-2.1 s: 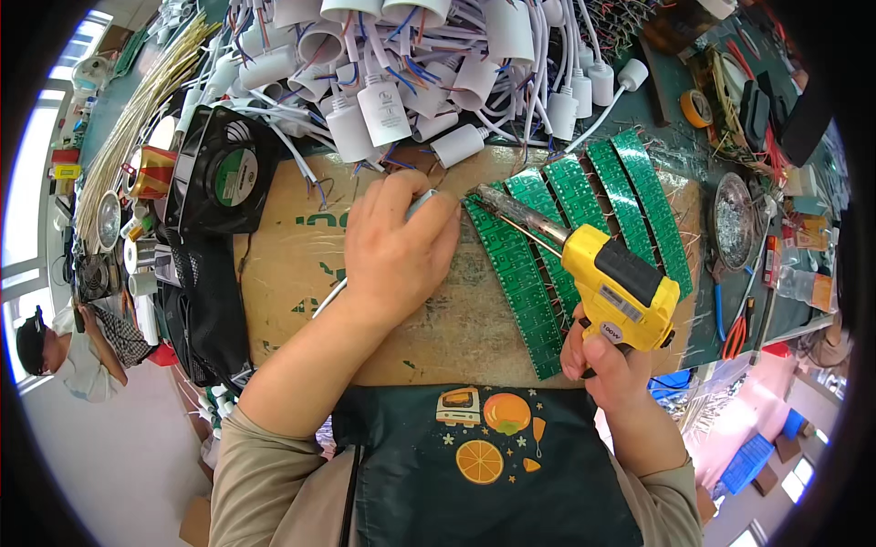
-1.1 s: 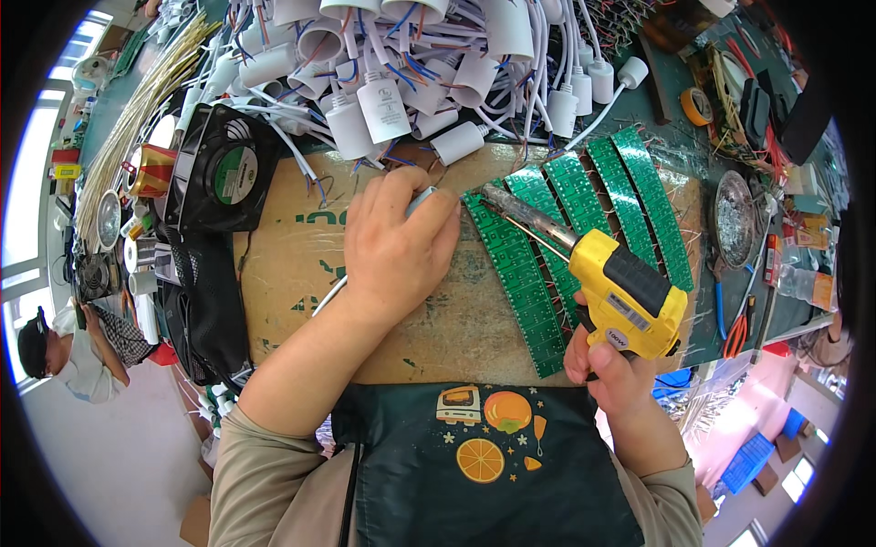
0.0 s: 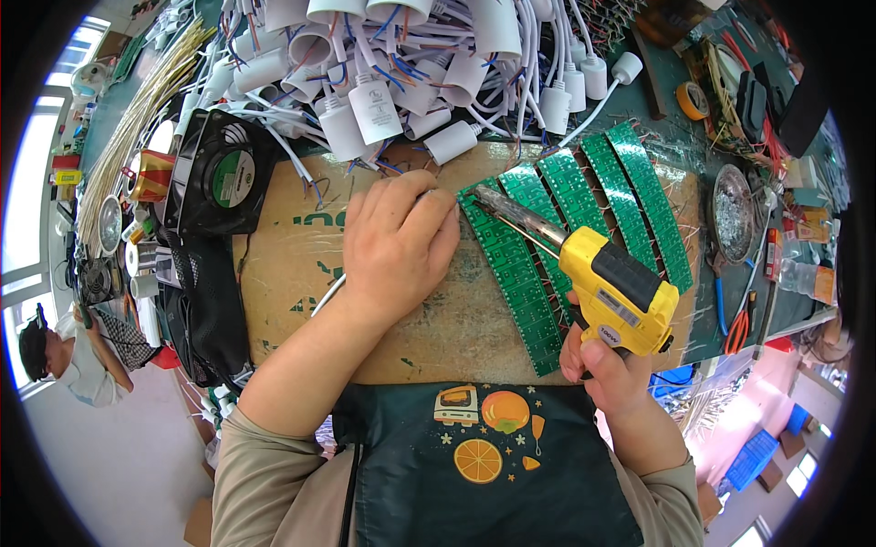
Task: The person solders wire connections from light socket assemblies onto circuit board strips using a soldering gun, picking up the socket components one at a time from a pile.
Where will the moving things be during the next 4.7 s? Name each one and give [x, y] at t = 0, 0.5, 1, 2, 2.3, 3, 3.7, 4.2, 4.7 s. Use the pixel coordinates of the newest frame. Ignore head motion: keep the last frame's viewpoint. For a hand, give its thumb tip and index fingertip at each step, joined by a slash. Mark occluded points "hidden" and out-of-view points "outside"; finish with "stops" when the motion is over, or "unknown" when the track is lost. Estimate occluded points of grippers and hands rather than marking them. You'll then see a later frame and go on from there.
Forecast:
yellow soldering gun: [610, 283] [604, 281] [621, 284] [622, 302] [625, 301] [640, 310] [655, 306] [660, 308] [676, 308]
left hand: [446, 210]/[449, 199] [447, 213]/[450, 202] [446, 213]/[449, 202] [404, 213]/[409, 193] [418, 252]/[417, 245] [347, 153]/[305, 123] unknown
right hand: [577, 348]/[577, 288] [579, 341]/[570, 301] [591, 346]/[580, 289] [588, 369]/[576, 298] [591, 367]/[576, 297] [600, 374]/[591, 303] [615, 365]/[607, 298] [620, 366]/[613, 296] [634, 365]/[623, 291]

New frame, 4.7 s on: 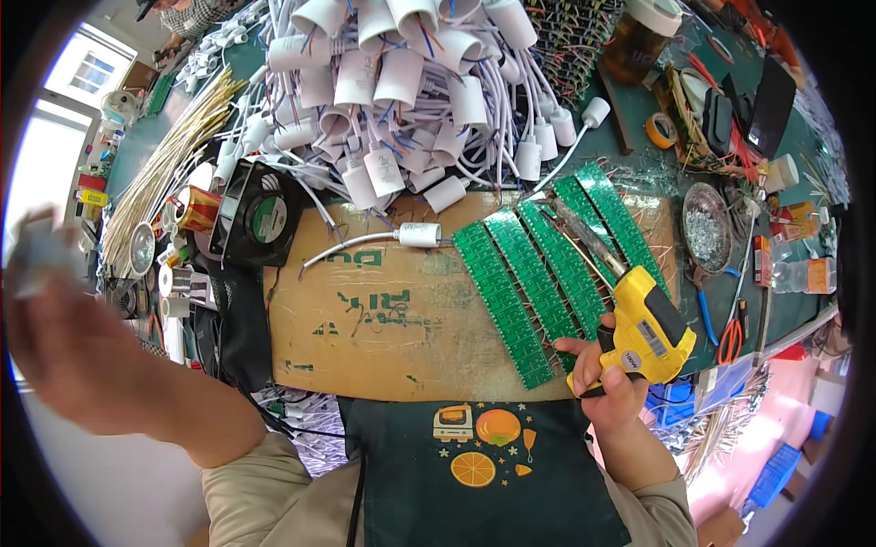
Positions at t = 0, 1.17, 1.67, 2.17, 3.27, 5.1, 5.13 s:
yellow soldering gun: [646, 317] [601, 322] [591, 324] [591, 321] [596, 324] stops
white light socket with cable: [41, 260] [434, 266] [434, 266] hidden [435, 264] stops
left hand: [141, 277]/[114, 231] [437, 287]/[452, 260] [441, 280]/[455, 258] unknown
right hand: [608, 370]/[599, 309] [570, 380]/[567, 320] [560, 383]/[564, 333] stops

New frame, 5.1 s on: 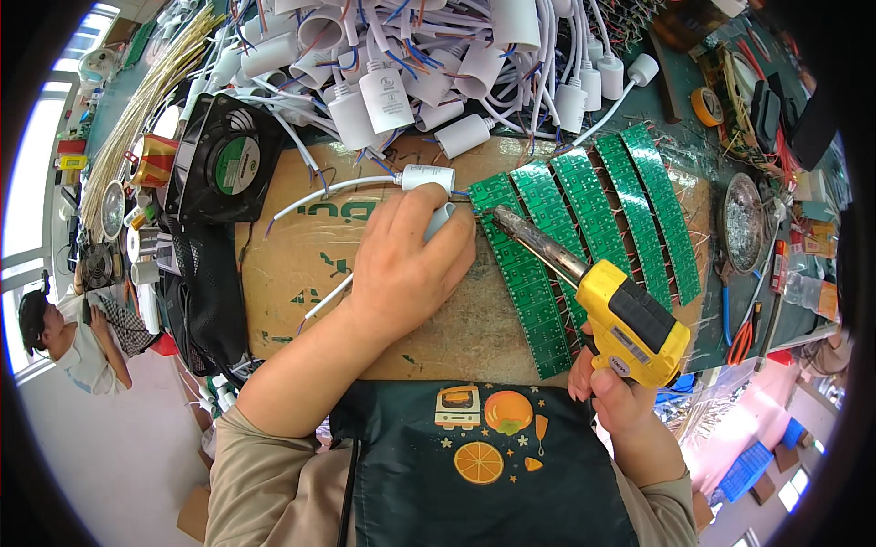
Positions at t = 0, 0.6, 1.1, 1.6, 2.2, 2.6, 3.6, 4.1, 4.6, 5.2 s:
yellow soldering gun: [624, 315] [622, 311] [639, 317] [654, 355] [652, 346] [650, 343] [648, 343] [647, 343] [641, 337] [639, 337]
white light socket with cable: [352, 120] [352, 120] [352, 120] [352, 120] [352, 120] [352, 120] [328, 129] [346, 130] stops
right hand: [587, 379]/[587, 314] [588, 370]/[587, 331] [603, 379]/[596, 312] [618, 407]/[612, 333] [616, 396]/[613, 326] [614, 393]/[612, 324] [611, 391]/[609, 325] [610, 393]/[608, 324] [605, 384]/[605, 323] [604, 386]/[605, 318]

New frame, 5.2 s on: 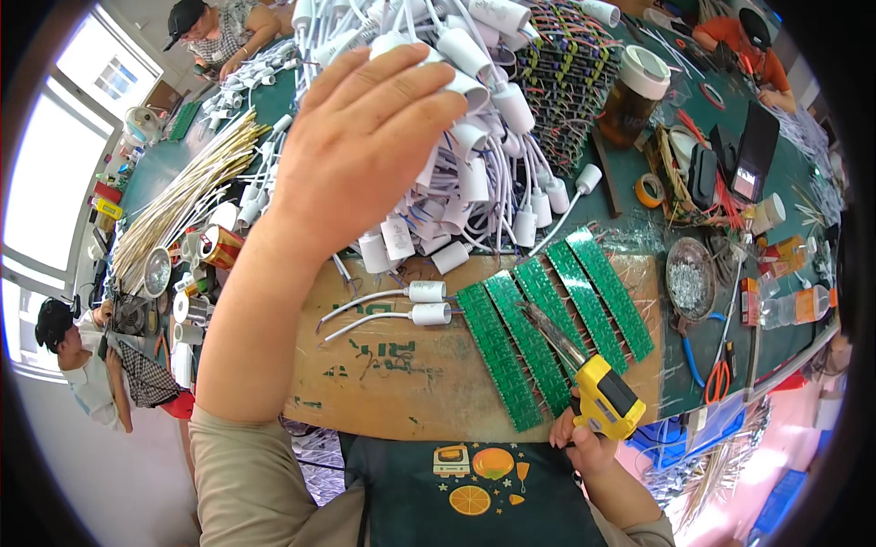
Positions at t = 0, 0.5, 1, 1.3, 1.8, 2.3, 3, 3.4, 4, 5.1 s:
yellow soldering gun: [602, 391] [605, 394] [605, 396] [595, 404] [577, 410] [575, 408] [578, 401] [585, 399] [582, 404] [595, 404]
white light socket with cable: [394, 46] [420, 196] [437, 301] [444, 341] [451, 330] stops
left hand: [415, 128]/[452, 98] [297, 65]/[282, 41] unknown
right hand: [574, 433]/[574, 382] [575, 434]/[573, 382] [573, 440]/[571, 385] [558, 448]/[556, 420] [541, 459]/[544, 443] [539, 449]/[537, 439] [539, 449]/[543, 416] [548, 447]/[549, 403] [545, 450]/[548, 411] [561, 452]/[559, 395]

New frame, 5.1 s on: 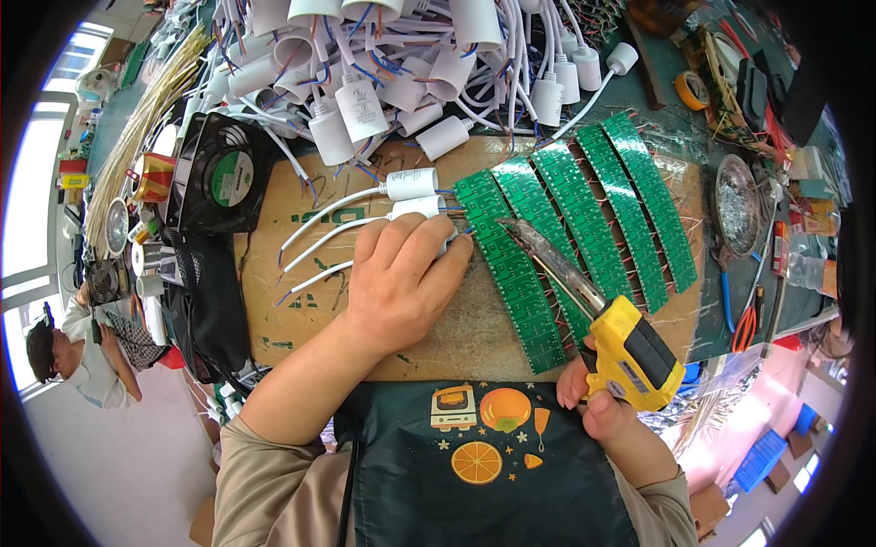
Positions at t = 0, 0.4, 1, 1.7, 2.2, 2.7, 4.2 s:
white light socket with cable: [445, 245] [429, 247] [437, 257] [452, 209] stops
white light socket with cable: hidden hidden hidden outside hidden hidden [440, 264]
left hand: [445, 258]/[465, 239] [389, 266]/[400, 235] [380, 264]/[392, 246] [356, 100]/[345, 58] unknown
right hand: [588, 406]/[584, 328] [591, 401]/[584, 325] [591, 393]/[583, 322] [593, 383]/[587, 317] [595, 388]/[587, 317] [597, 397]/[590, 319] [590, 407]/[584, 328]

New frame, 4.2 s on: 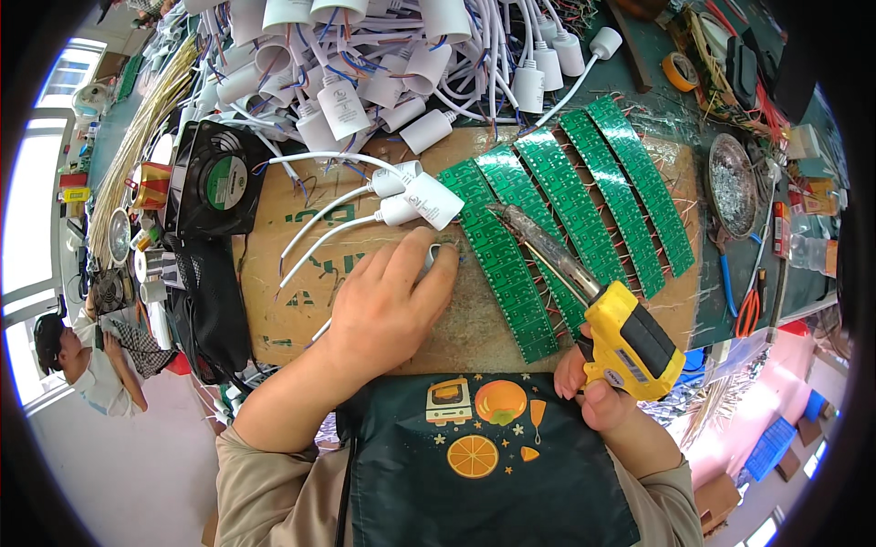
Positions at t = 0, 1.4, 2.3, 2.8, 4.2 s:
yellow soldering gun: [628, 334] [616, 338] [620, 341] [616, 340] [611, 342]
left hand: [436, 278]/[450, 251] [438, 265]/[456, 240] [446, 258]/[455, 244] stops
right hand: [587, 397]/[579, 316] [574, 396]/[569, 349] [578, 395]/[576, 375] [573, 400]/[570, 343] [571, 400]/[568, 350]

